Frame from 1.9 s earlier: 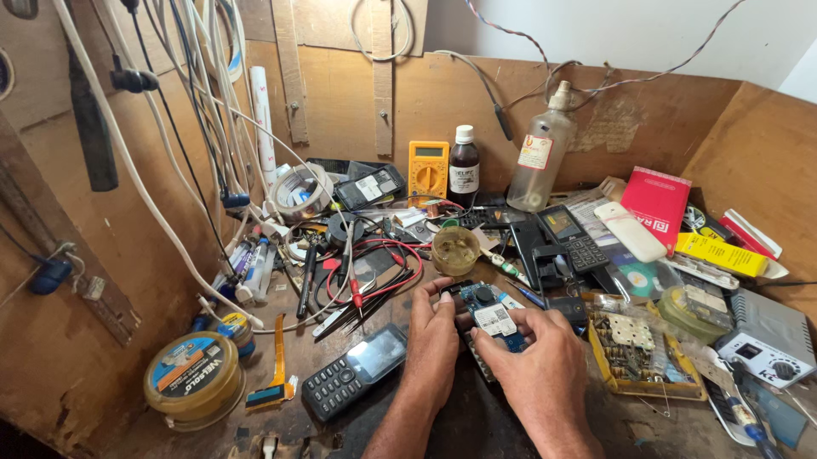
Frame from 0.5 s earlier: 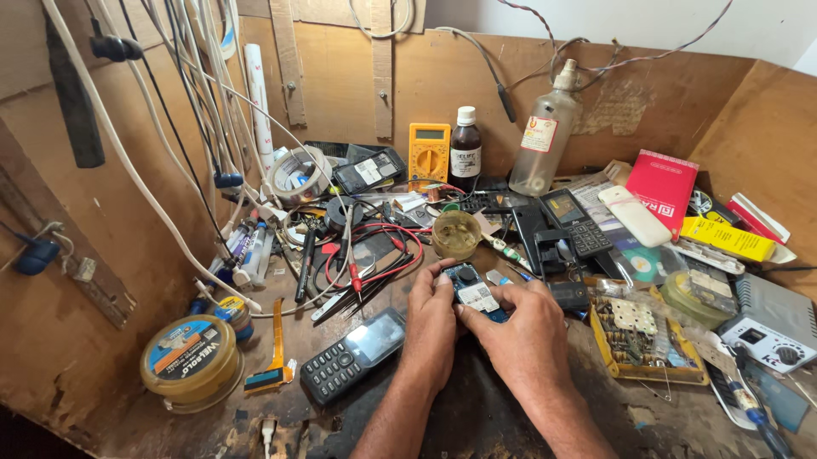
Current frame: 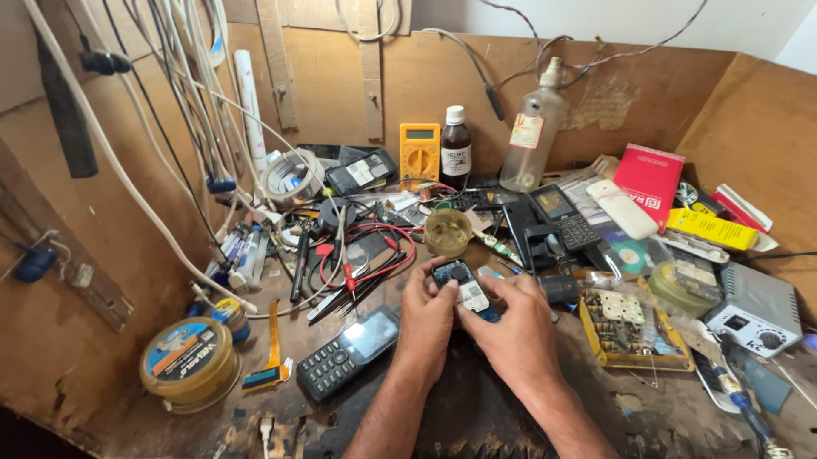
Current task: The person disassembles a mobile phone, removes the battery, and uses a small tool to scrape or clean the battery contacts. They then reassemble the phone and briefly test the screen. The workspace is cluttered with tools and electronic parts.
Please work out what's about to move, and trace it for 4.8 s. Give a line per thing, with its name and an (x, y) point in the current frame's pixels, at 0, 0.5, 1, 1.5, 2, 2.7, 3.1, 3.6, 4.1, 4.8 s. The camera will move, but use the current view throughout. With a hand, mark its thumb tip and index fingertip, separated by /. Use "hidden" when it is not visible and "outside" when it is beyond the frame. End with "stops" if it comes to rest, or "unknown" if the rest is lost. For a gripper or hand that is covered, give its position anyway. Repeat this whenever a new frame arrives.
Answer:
phone body with blue circuit board: (466, 293) (465, 296) (464, 288) (465, 292) (464, 294) (464, 293) (464, 294) (471, 300) (478, 306) (480, 310)
left hand: (456, 281)/(447, 259) (443, 272)/(432, 251) (466, 280)/(432, 242) (462, 281)/(439, 243) (461, 285)/(442, 244) (464, 281)/(439, 244) (462, 285)/(440, 248) (463, 277)/(448, 248) (472, 280)/(469, 260) (475, 285)/(475, 264)
right hand: (461, 308)/(484, 279) (511, 296)/(490, 299) (494, 307)/(486, 300) (487, 315)/(487, 318) (487, 316)/(488, 321) (488, 317)/(487, 324) (486, 317)/(488, 325) (494, 308)/(489, 324) (508, 271)/(504, 275) (498, 266)/(487, 279)

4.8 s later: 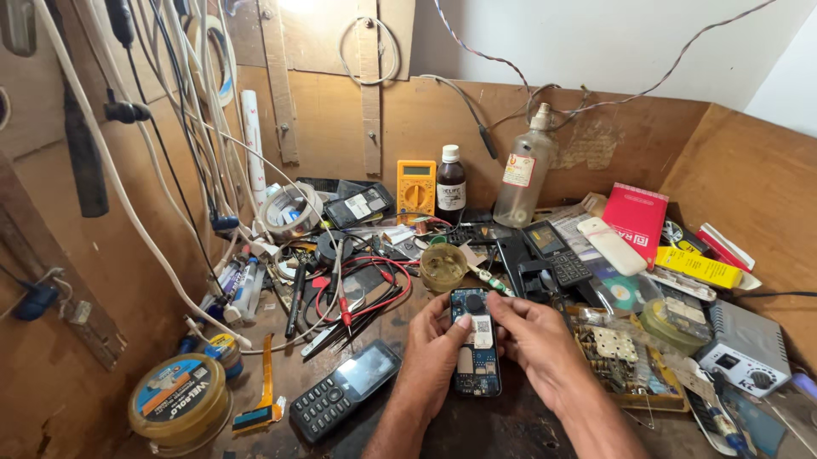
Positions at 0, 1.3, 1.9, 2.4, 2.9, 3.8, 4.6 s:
phone body with blue circuit board: (475, 342) (474, 345) (476, 341) (470, 330) (474, 321) stops
left hand: (469, 316)/(469, 296) (474, 317)/(471, 291) (476, 320)/(471, 289) (463, 313)/(460, 291) (474, 316)/(466, 288) (469, 322)/(458, 299) (444, 293)/(465, 297)
right hand: (492, 298)/(482, 310) (487, 323)/(482, 314) (491, 295)/(483, 301) (510, 313)/(501, 311) (492, 336)/(492, 320) (497, 330)/(493, 323) (525, 318)/(566, 310)

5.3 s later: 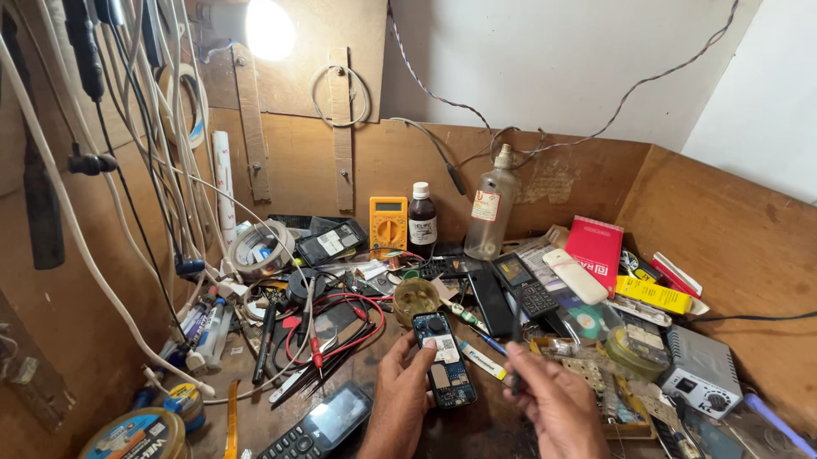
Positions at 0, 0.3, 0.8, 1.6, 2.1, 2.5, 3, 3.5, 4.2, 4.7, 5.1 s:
black phone back housing frame: (516, 347) (498, 343) (484, 341) (462, 316) (450, 354) (446, 360) (451, 354) (453, 354) (445, 352) (453, 353) (475, 351)
left hand: (430, 341)/(430, 331) (427, 338)/(431, 328) (406, 329)/(435, 330) (438, 350)/(442, 331) (398, 327)/(446, 326) (405, 328)/(449, 329) (425, 332)/(452, 335) (432, 350)/(446, 334) (430, 347)/(433, 318) (427, 342)/(433, 319) (398, 326)/(430, 321)
right hand: (517, 354)/(515, 367) (523, 346)/(488, 353) (497, 349)/(487, 354) (506, 350)/(505, 297) (494, 368)/(457, 322) (483, 365)/(443, 321) (489, 338)/(478, 290) (479, 352)/(484, 335) (451, 373)/(473, 339) (452, 375)/(479, 350) (470, 370)/(495, 345)

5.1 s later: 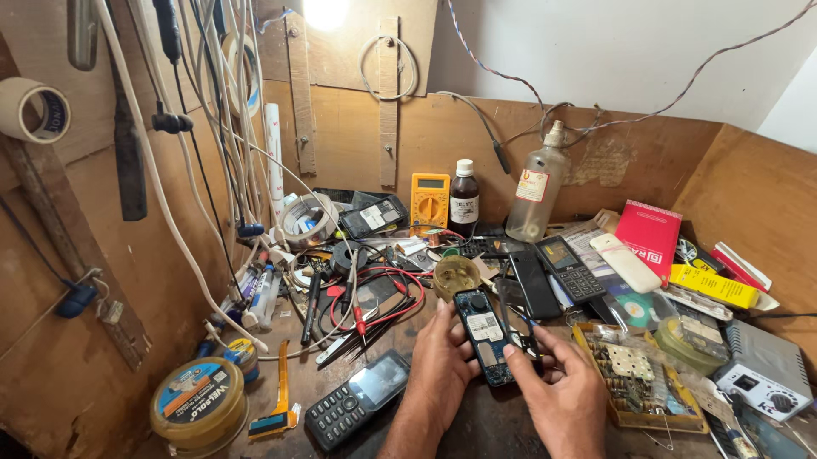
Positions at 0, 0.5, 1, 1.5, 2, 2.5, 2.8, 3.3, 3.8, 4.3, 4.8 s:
phone body with blue circuit board: (486, 335) (487, 338) (489, 336) (493, 337) (491, 343) (499, 355) (499, 358) (500, 356) (498, 352) (481, 326) (483, 323)
black phone back housing frame: (518, 331) (492, 337) (491, 335) (494, 336) (492, 341) (499, 355) (499, 358) (500, 356) (498, 352) (481, 326) (483, 323)
left hand: (440, 302)/(472, 300) (439, 301)/(474, 301) (448, 302)/(477, 305) (480, 317)/(475, 299) (463, 302)/(470, 301) (477, 309)/(481, 305) (476, 311)/(481, 306) (475, 309)/(482, 306) (478, 312)/(481, 308) (448, 308)/(445, 299) (467, 312)/(449, 287)
right hand: (511, 350)/(537, 328) (485, 364)/(514, 331) (484, 365)/(512, 331) (478, 368)/(508, 315) (490, 351)/(511, 321) (508, 307)/(495, 317) (494, 304)/(495, 309) (497, 306)/(491, 316) (508, 324)/(500, 325) (506, 348)/(504, 325) (500, 353)/(508, 318)

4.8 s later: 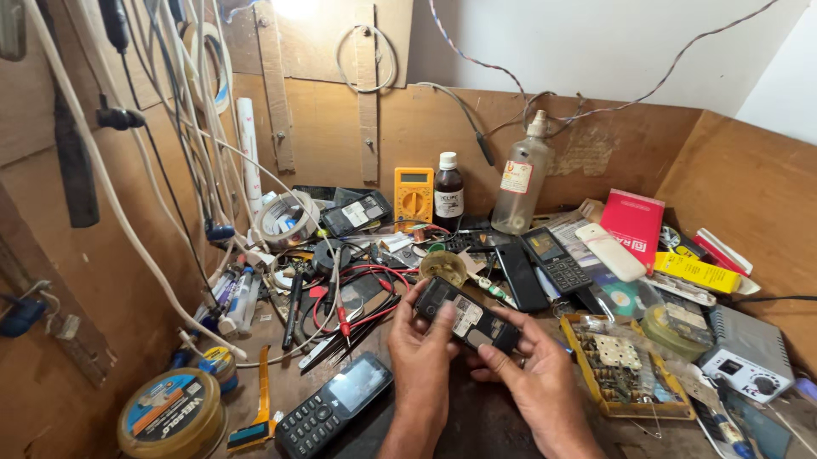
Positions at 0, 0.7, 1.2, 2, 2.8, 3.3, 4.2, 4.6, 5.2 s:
phone body with blue circuit board: (467, 319) (475, 326) (497, 322) (585, 247) (589, 274) stops
black phone back housing frame: (467, 319) (475, 326) (497, 322) (585, 247) (589, 274) stops
left hand: (450, 309)/(431, 283) (469, 325)/(438, 291) (488, 327)/(467, 298) (486, 326)/(483, 314) (478, 308)/(487, 316) (464, 307)/(453, 279) (470, 297)/(431, 242) (454, 274)/(427, 234) (386, 252)/(376, 234)
right hand: (485, 349)/(492, 313) (505, 326)/(496, 329) (524, 326)/(506, 330) (601, 260)/(614, 258) (520, 294)/(541, 270) (484, 315)/(500, 286) (487, 287)/(494, 255) (480, 293)/(484, 269) (481, 295)/(490, 270)

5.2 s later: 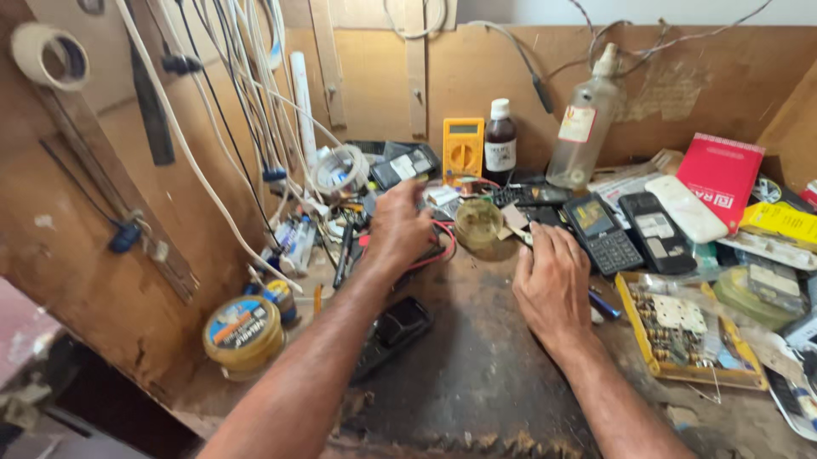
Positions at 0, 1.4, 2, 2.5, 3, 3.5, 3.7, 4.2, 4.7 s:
black keypad phone: (387, 339) (420, 283) (464, 279) (466, 287) (470, 289) (479, 291) (481, 290) (483, 278) (479, 278)
flat metal pry tool with blue-white label: (539, 280) (539, 280) (539, 280) (539, 280) (527, 274) (531, 253) (529, 243) (523, 260) (513, 262)
left hand: (430, 207)/(420, 189) (429, 295)/(416, 265) (438, 252)/(465, 247) (449, 259)/(464, 246) (461, 270)/(462, 256) (472, 275)/(469, 247) (472, 275)/(472, 250) (473, 268)/(457, 234) (472, 269)/(459, 231)
right hand: (524, 251)/(535, 226) (532, 259)/(540, 244) (525, 259)/(527, 254) (545, 257)/(548, 250) (525, 286)/(550, 274) (535, 265)/(543, 257) (532, 253)/(537, 248) (514, 259)/(518, 245) (501, 264)/(506, 249)

